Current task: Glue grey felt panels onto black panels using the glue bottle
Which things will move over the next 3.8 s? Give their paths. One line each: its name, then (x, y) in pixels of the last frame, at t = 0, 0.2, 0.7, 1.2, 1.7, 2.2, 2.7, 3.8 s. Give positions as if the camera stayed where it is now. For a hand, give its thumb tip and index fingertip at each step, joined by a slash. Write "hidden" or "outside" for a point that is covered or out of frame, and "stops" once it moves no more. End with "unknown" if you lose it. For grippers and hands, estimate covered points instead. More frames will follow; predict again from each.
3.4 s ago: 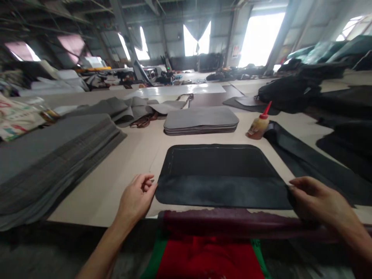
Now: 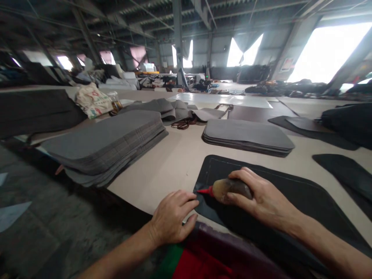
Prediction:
glue bottle with red nozzle: (227, 191) (225, 190) (224, 193) (220, 192) (215, 190) (224, 193) (218, 191) (320, 219)
right hand: (231, 192)/(229, 182) (231, 190)/(226, 183) (230, 193)/(227, 187) (224, 192)/(225, 189) (218, 188)/(219, 186) (226, 190)/(227, 187) (220, 189)/(221, 186) (331, 217)/(327, 212)

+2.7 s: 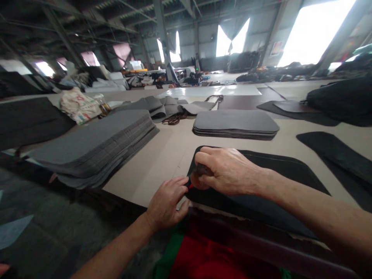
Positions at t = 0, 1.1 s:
glue bottle with red nozzle: (201, 177) (290, 188)
right hand: (203, 174)/(204, 172) (299, 185)/(297, 181)

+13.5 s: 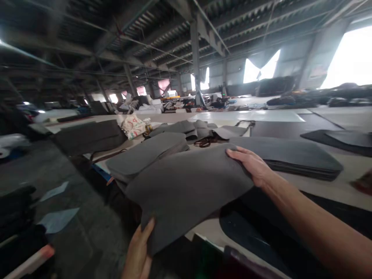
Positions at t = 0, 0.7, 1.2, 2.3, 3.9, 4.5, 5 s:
grey felt panel: (189, 188) (324, 193) (319, 234) (329, 238) (342, 251) (338, 248) (326, 239)
left hand: (152, 217)/(154, 214) (237, 183)/(231, 180) (237, 202)/(226, 199) (243, 202)/(232, 199) (232, 198)/(229, 201) (225, 201)/(224, 195) (279, 233)/(275, 213)
right hand: (228, 153)/(225, 151) outside outside outside unknown

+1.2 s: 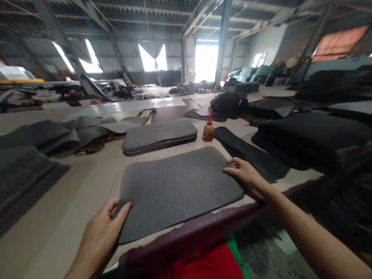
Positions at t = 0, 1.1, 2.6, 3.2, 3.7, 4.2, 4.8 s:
grey felt panel: (177, 188) (179, 188) (186, 191) (188, 189) (180, 189) stops
left hand: (130, 203)/(124, 205) (132, 200)/(128, 201) (125, 202)/(125, 206) (122, 209)/(121, 203) (168, 202)/(166, 187) (134, 189)/(129, 183) (172, 178)/(163, 166)

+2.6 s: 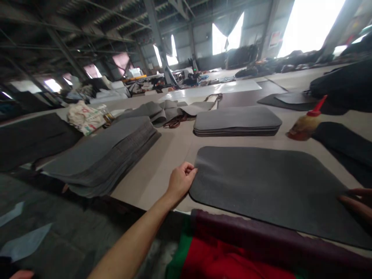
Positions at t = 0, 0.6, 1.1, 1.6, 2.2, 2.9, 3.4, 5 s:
grey felt panel: (267, 186) (267, 185) (259, 181) (259, 181) (259, 181) (259, 181) (259, 181) (268, 126)
left hand: (196, 170)/(195, 173) (192, 174)/(191, 169) (233, 187)/(231, 172) (202, 163)/(198, 156) (238, 167)/(228, 151) (228, 164)/(222, 152) (228, 164)/(219, 151) (191, 125)/(193, 130)

